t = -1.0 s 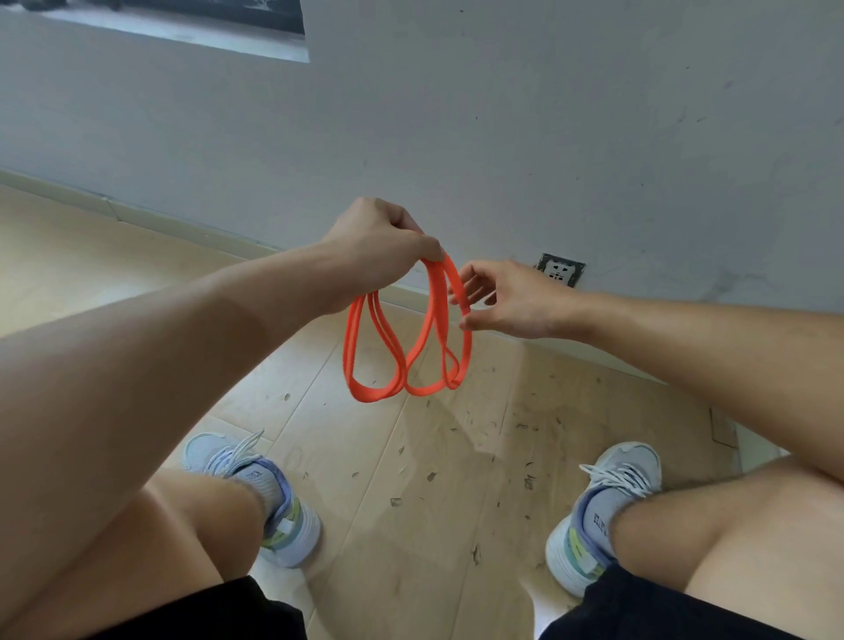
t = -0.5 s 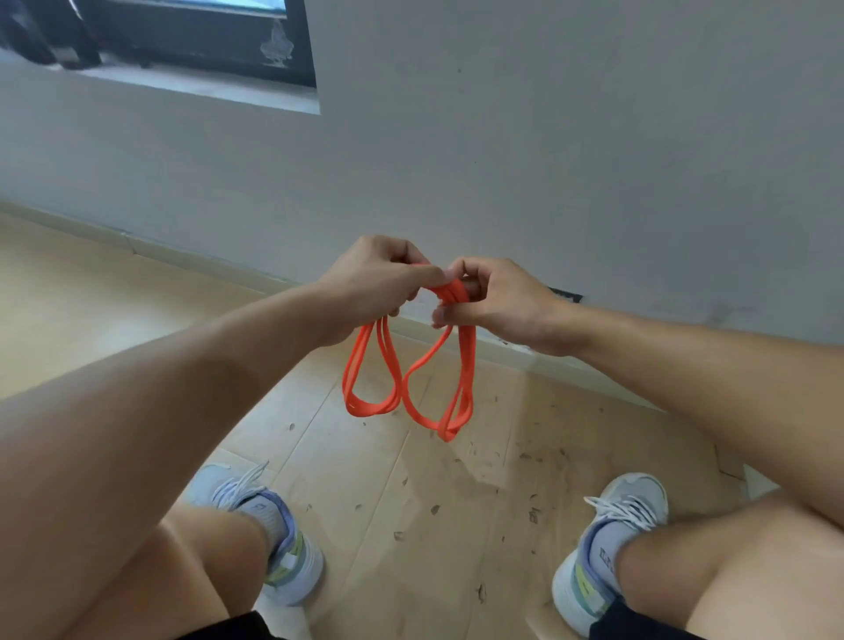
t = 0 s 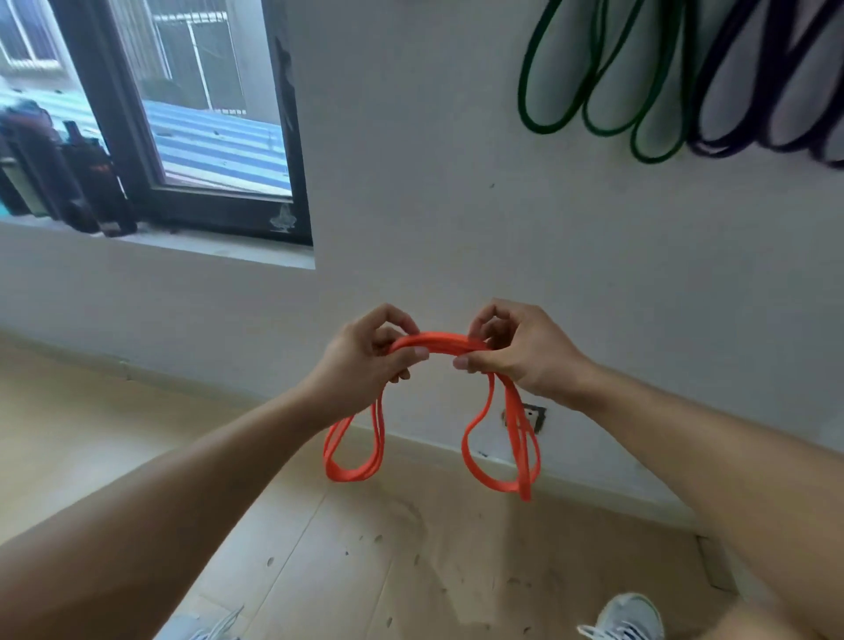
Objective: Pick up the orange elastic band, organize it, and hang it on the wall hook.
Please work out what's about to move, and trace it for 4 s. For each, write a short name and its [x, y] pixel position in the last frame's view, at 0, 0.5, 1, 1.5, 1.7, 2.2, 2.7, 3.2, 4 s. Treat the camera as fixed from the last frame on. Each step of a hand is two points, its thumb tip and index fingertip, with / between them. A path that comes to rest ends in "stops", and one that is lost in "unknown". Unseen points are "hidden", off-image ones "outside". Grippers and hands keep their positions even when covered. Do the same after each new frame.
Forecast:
orange elastic band: [442, 343] [568, 127] outside outside outside outside outside outside outside
left hand: [427, 351]/[414, 340] [534, 120]/[527, 105] outside outside outside outside outside outside outside
right hand: [458, 367]/[472, 342] [581, 163]/[603, 132] outside outside outside outside outside outside outside

